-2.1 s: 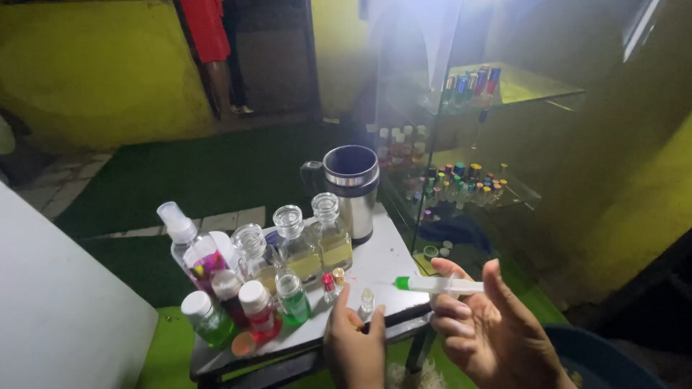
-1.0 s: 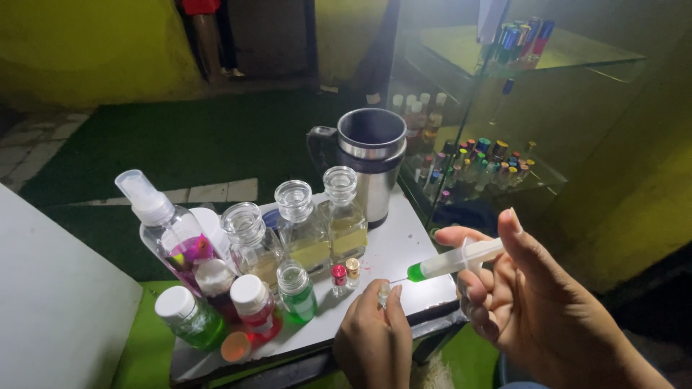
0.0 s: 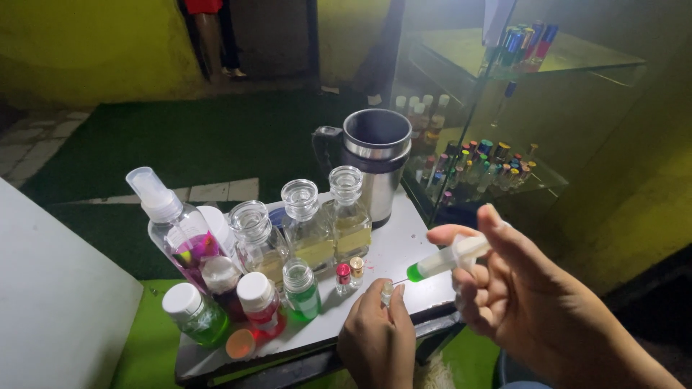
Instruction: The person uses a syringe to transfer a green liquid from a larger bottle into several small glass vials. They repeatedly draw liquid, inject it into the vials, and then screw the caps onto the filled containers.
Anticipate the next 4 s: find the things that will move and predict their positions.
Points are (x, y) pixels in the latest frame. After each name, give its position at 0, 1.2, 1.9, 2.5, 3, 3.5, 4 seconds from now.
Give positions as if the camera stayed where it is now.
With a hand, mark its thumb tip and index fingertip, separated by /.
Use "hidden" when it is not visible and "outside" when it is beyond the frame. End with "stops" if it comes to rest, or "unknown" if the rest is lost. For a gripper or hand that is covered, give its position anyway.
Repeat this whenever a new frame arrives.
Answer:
plastic syringe with needle: (448, 257) (474, 256) (439, 219) (471, 276) (414, 242) (461, 242) (472, 290)
left hand: (398, 288)/(390, 284) (396, 293)/(389, 289) (395, 296)/(390, 300) (394, 295)/(391, 295) (394, 296)/(387, 294) stops
right hand: (488, 215)/(439, 235) (522, 216)/(486, 236) (464, 157)/(432, 212) (514, 250)/(486, 263) (413, 178)/(398, 238) (512, 195)/(471, 225) (525, 274)/(494, 281)

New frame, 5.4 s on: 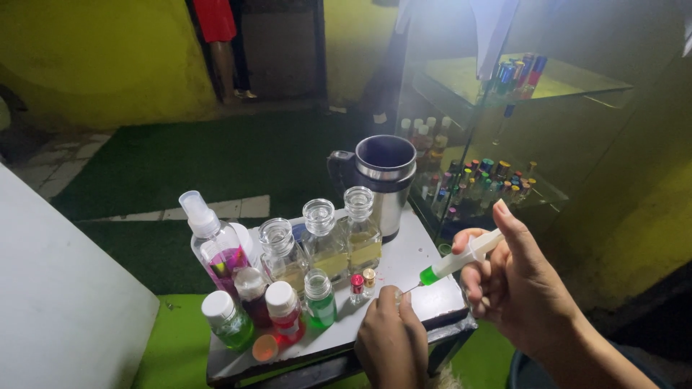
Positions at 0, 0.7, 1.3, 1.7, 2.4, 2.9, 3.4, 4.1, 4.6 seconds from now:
plastic syringe with needle: (456, 258) (453, 255) (431, 257) (413, 257) (407, 259) stops
left hand: (406, 299)/(401, 299) (406, 299)/(400, 296) (404, 293)/(399, 297) (409, 298)/(391, 288) (408, 306)/(381, 278) (405, 308)/(384, 282) (402, 306)/(388, 287) stops
right hand: (499, 204)/(458, 251) (491, 198)/(454, 247) (462, 201)/(431, 247) (421, 205)/(403, 244) (412, 204)/(400, 243) (408, 201)/(400, 239) stops

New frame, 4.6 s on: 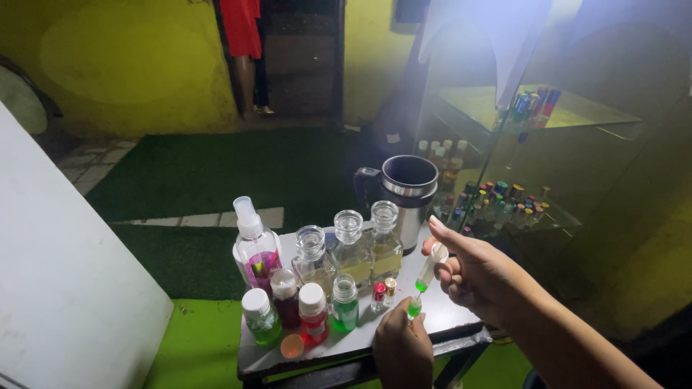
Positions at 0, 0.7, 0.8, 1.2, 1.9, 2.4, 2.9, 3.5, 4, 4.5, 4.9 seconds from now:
plastic syringe with needle: (430, 268) (431, 267) (432, 268) (431, 269) (431, 269) (434, 268) (461, 263) (497, 306) (459, 290) (462, 296) (477, 290)
small glass vial: (414, 308) (414, 307) (414, 308) (413, 308) (414, 308) (414, 308) (415, 308) (413, 305) (435, 310) stops
gold vial cap: hidden hidden hidden hidden hidden hidden hidden hidden (419, 298) (421, 303) (426, 283)
left hand: (421, 318)/(409, 297) (421, 316)/(410, 297) (421, 317)/(409, 298) (421, 317)/(409, 297) (422, 317)/(410, 298) (422, 318)/(409, 298) (422, 317)/(409, 298) (413, 322)/(409, 318) (422, 283)/(457, 267) (422, 293)/(451, 280) (438, 295)/(454, 263)
right hand: (433, 219)/(426, 249) (431, 218)/(428, 248) (432, 219)/(428, 250) (431, 221)/(427, 251) (430, 224)/(429, 252) (432, 220)/(432, 249) (478, 221)/(460, 254) (508, 327)/(487, 304) (453, 307)/(454, 284) (445, 314)/(453, 286) (425, 327)/(437, 297)

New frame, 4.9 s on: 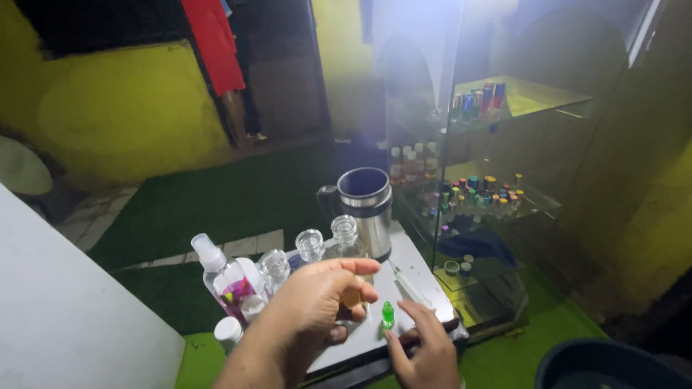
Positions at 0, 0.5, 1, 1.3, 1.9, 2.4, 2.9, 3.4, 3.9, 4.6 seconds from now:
small glass vial: (388, 314) (388, 311) (414, 360) (419, 357) (420, 368) (418, 356) (416, 345) (410, 346) (394, 310) (389, 305)
gold vial cap: (350, 296) hidden hidden hidden hidden hidden (377, 313) (379, 307) (381, 302) (378, 298)
left hand: (356, 307)/(381, 272) (345, 258)/(353, 259) (396, 333)/(402, 329) (419, 338)/(418, 335) (424, 359)/(419, 354) outside/(389, 374) (370, 320)/(391, 305) (400, 326)/(407, 327) (375, 308)/(402, 289) (383, 283)/(375, 288)
right hand: (390, 333)/(398, 303) (383, 320)/(390, 299) (405, 366)/(398, 341) (409, 366)/(404, 336) (405, 379)/(400, 343) (392, 372)/(385, 379) (404, 360)/(410, 336) (402, 358)/(406, 335) (383, 320)/(387, 301) (382, 316)/(383, 296)

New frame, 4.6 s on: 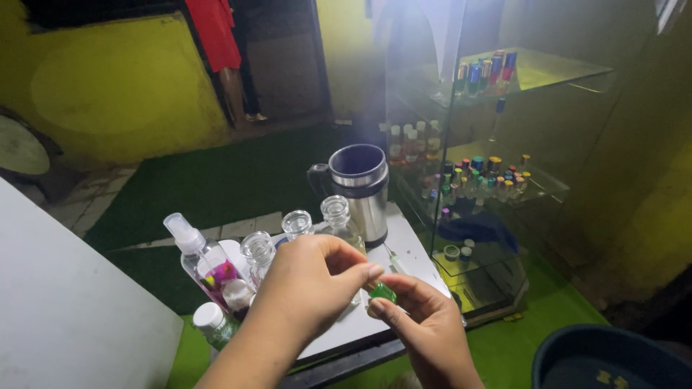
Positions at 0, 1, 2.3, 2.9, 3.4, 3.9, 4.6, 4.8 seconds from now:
small glass vial: (382, 293) (385, 297) (380, 301) (385, 312) (389, 325) (372, 310) (484, 182) (515, 124)
gold vial cap: (369, 285) hidden hidden hidden hidden (359, 293) (488, 164) (522, 103)
left hand: (375, 269)/(366, 275) (384, 255)/(395, 253) (367, 265)/(343, 303) (385, 268)/(357, 300) (390, 271)/(364, 300) (344, 242)/(334, 222) (337, 247)/(334, 224) (348, 250)/(347, 235)
right hand: (375, 304)/(377, 282) (377, 308)/(376, 285) (374, 311)/(369, 287) (393, 293)/(384, 320) (391, 301)/(416, 355) (378, 318)/(354, 297) (486, 184)/(472, 174) (516, 118)/(510, 116)

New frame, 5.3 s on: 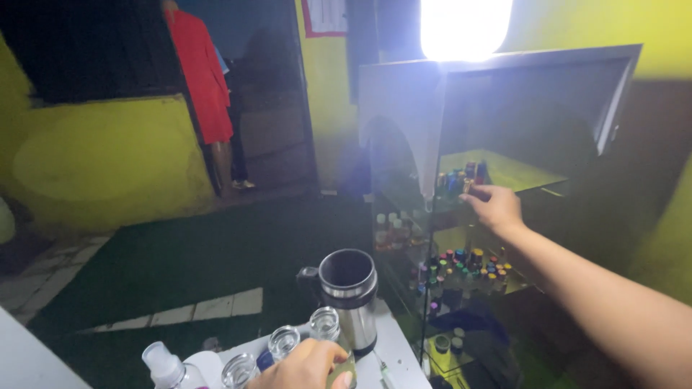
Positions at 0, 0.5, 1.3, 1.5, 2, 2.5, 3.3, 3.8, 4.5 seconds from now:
plastic syringe with needle: (388, 379) (388, 379) (388, 379) (388, 379) (423, 367) (443, 373) (287, 364) outside outside
left hand: (353, 369)/(344, 364) (361, 378)/(349, 366) outside/(307, 370) outside/(298, 377) outside/(303, 378) outside/(292, 384) outside/(267, 386) outside outside/(262, 387)
right hand: (460, 194)/(471, 188) (455, 196)/(461, 188) outside outside outside/(430, 363) (469, 367)/(470, 365) (283, 339)/(284, 338) (279, 371)/(275, 374) (278, 378)/(278, 374)

